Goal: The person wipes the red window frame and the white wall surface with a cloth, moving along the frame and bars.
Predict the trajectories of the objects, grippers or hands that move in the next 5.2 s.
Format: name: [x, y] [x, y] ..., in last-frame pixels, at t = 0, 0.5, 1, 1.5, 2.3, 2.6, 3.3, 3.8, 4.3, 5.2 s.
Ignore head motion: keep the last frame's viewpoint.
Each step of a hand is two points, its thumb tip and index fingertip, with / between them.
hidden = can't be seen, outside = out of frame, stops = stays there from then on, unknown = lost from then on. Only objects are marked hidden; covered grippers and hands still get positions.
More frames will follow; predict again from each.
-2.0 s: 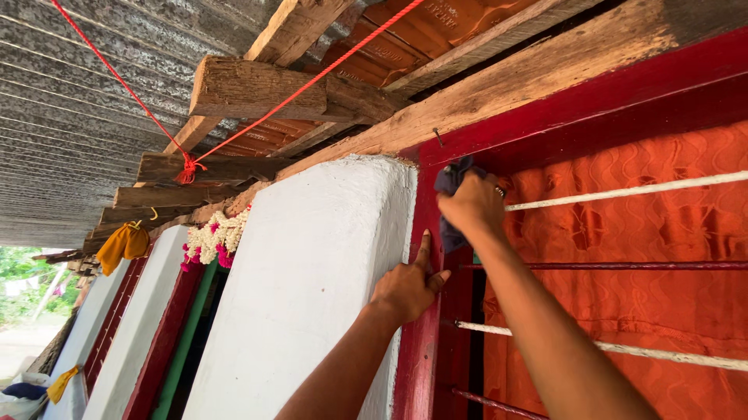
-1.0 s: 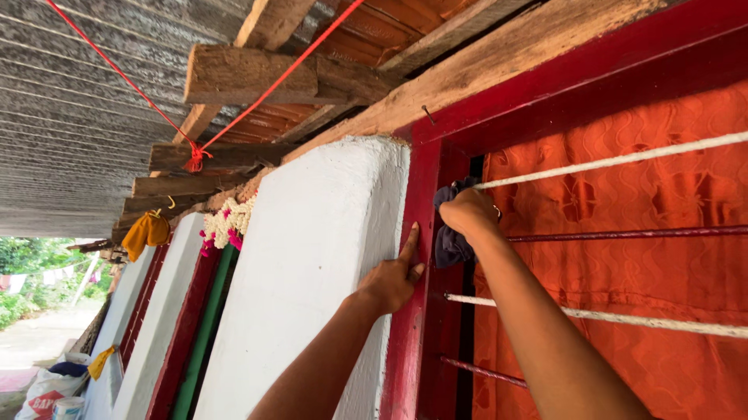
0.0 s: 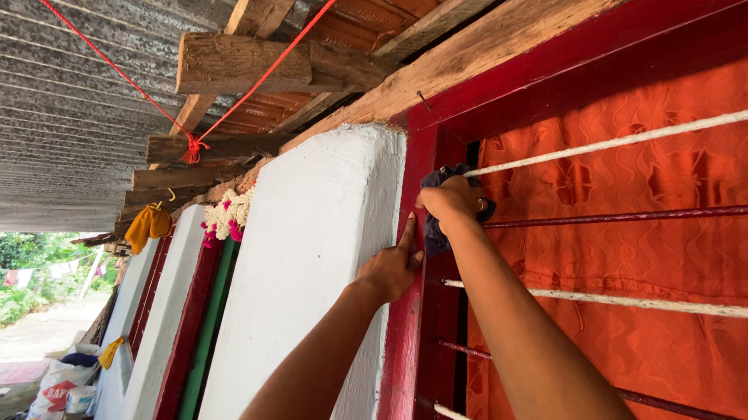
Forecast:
dark purple cloth: [438, 204] [426, 271] [439, 251] [432, 262] [410, 317] [394, 329] [395, 328] [401, 356] [387, 372] [387, 400]
left hand: [421, 254]/[409, 212] [405, 289]/[412, 262] [423, 271]/[412, 234] [409, 279]/[404, 250] [394, 302]/[386, 262] [379, 323]/[381, 265] [379, 328]/[380, 279] [384, 329]/[374, 284] [382, 331]/[372, 287] [383, 351]/[368, 301]
right hand: [421, 203]/[445, 195] [408, 282]/[435, 260] [428, 256]/[448, 247] [426, 265]/[438, 262] [406, 324]/[418, 313] [382, 342]/[407, 325] [381, 376]/[408, 312] [389, 356]/[402, 337] [369, 395]/[400, 359] [373, 415]/[395, 398]

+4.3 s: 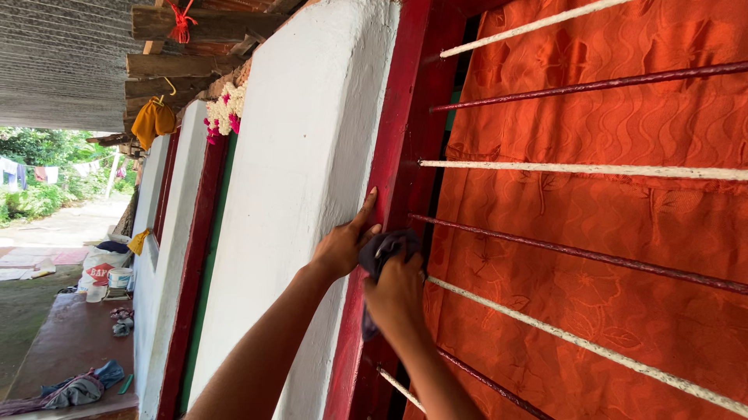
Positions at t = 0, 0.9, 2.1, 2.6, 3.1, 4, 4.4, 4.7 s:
dark purple cloth: [382, 261] [382, 283] [369, 308] [363, 311] [362, 335] [371, 328] [357, 346] [349, 390]
left hand: [379, 228]/[372, 191] [380, 245]/[368, 204] [379, 258]/[365, 216] [380, 263]/[365, 221] [381, 263]/[365, 222] [383, 295]/[361, 243] [384, 297]/[362, 246] [383, 309]/[362, 257]
right hand: [366, 278]/[394, 252] [369, 293]/[389, 283] [359, 329]/[384, 293] [359, 328]/[368, 288] [351, 355]/[369, 328] [360, 338]/[397, 305] [338, 379]/[376, 331] [332, 417]/[367, 372]

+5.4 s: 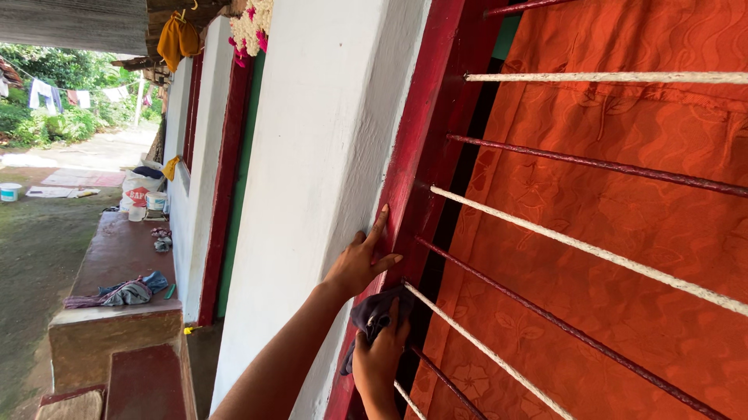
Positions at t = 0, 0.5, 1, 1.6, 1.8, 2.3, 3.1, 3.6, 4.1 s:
dark purple cloth: [374, 317] [380, 311] [378, 354] [376, 358] [399, 342] [370, 367] [371, 399] [390, 386] [400, 384]
left hand: [401, 258]/[382, 209] [401, 267]/[381, 217] [398, 305]/[377, 251] [400, 307]/[382, 255] [402, 308]/[382, 257] [403, 312]/[381, 260] [367, 367]/[360, 322] [371, 376]/[365, 332] [358, 392]/[366, 343]
right hand: [364, 331]/[401, 294] [369, 333]/[402, 295] [369, 368]/[397, 340] [363, 372]/[400, 344] [387, 349]/[408, 327] [353, 391]/[391, 350] outside/[385, 384] [384, 389]/[424, 367] [393, 393]/[419, 363]

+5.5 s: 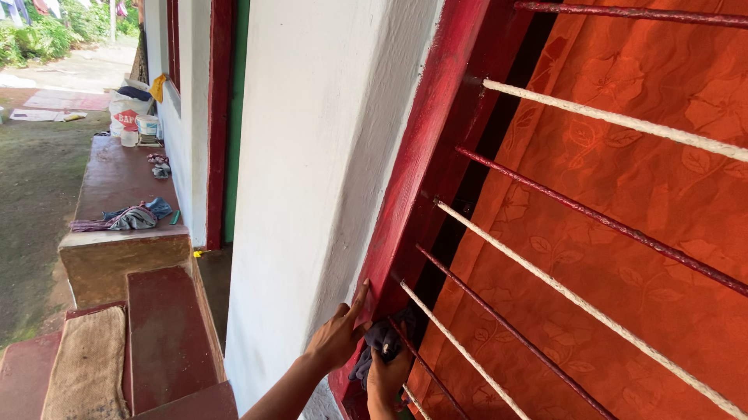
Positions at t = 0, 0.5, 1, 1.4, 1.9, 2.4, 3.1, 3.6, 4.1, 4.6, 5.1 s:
dark purple cloth: [381, 339] [374, 341] [378, 342] [360, 354] [345, 390] [361, 372] [355, 386] outside [355, 409] [353, 408] [363, 396]
left hand: [369, 325]/[362, 282] [364, 324]/[358, 283] [363, 334]/[355, 287] [355, 341]/[345, 291] [351, 359]/[343, 306] [347, 363]/[346, 310] [348, 358]/[345, 317] [350, 354]/[339, 318] [350, 363]/[346, 324] [347, 376]/[351, 334] [349, 384]/[350, 340]
right hand: [371, 344]/[397, 325] [360, 343]/[384, 328] [367, 348]/[391, 332] [338, 357]/[372, 336] [329, 382]/[354, 361] [347, 372]/[376, 357] [344, 384]/[367, 374] outside/[340, 414] [357, 399]/[385, 384] [351, 398]/[380, 380] [350, 408]/[361, 387]

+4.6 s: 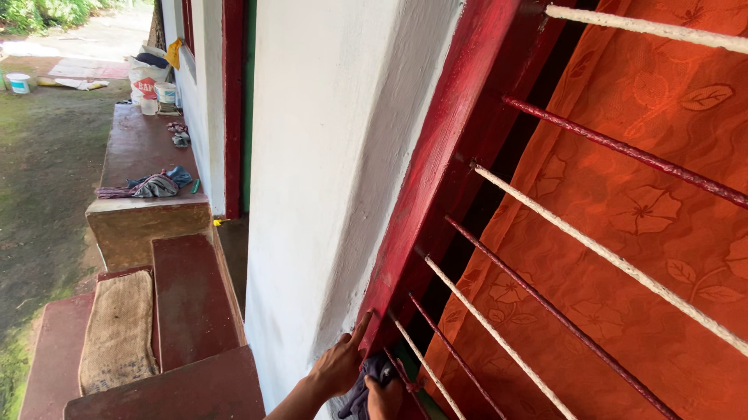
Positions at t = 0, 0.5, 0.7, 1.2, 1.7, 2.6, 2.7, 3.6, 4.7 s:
dark purple cloth: [368, 380] [378, 370] [371, 369] [385, 386] [384, 399] outside [349, 417] [335, 397] [396, 416]
left hand: [363, 353]/[366, 310] [365, 361]/[365, 317] [359, 359]/[355, 316] [365, 371]/[356, 323] [361, 376]/[353, 328] [349, 375]/[345, 324] [345, 376]/[344, 326] [321, 375]/[331, 346] [330, 389]/[337, 372]
right hand: [366, 372]/[394, 353] [365, 381]/[376, 361] [370, 396]/[368, 377] [375, 391]/[398, 369] outside/[391, 390] outside/[337, 407] outside/[348, 407] outside/[336, 399] outside/[397, 414]

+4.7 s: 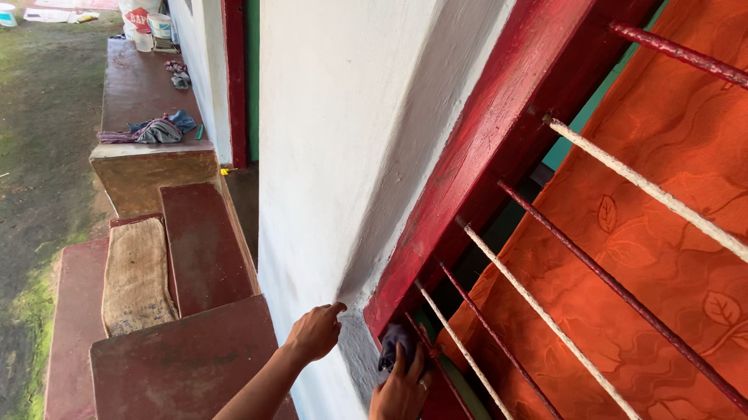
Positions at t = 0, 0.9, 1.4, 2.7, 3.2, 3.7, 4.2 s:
dark purple cloth: [396, 346] [353, 346] [369, 353] [434, 417] [386, 361] [392, 370] [431, 407]
left hand: [337, 323]/[342, 308] [333, 334]/[342, 315] [337, 339]/[346, 320] [355, 358]/[366, 340] [369, 368]/[381, 346] [374, 371]/[383, 357] [379, 377]/[387, 361]
right hand: [384, 381]/[398, 345] [327, 346]/[332, 325] [363, 386]/[362, 351] outside/[440, 418] [378, 378]/[384, 350] [371, 397]/[381, 363] outside/[437, 406]

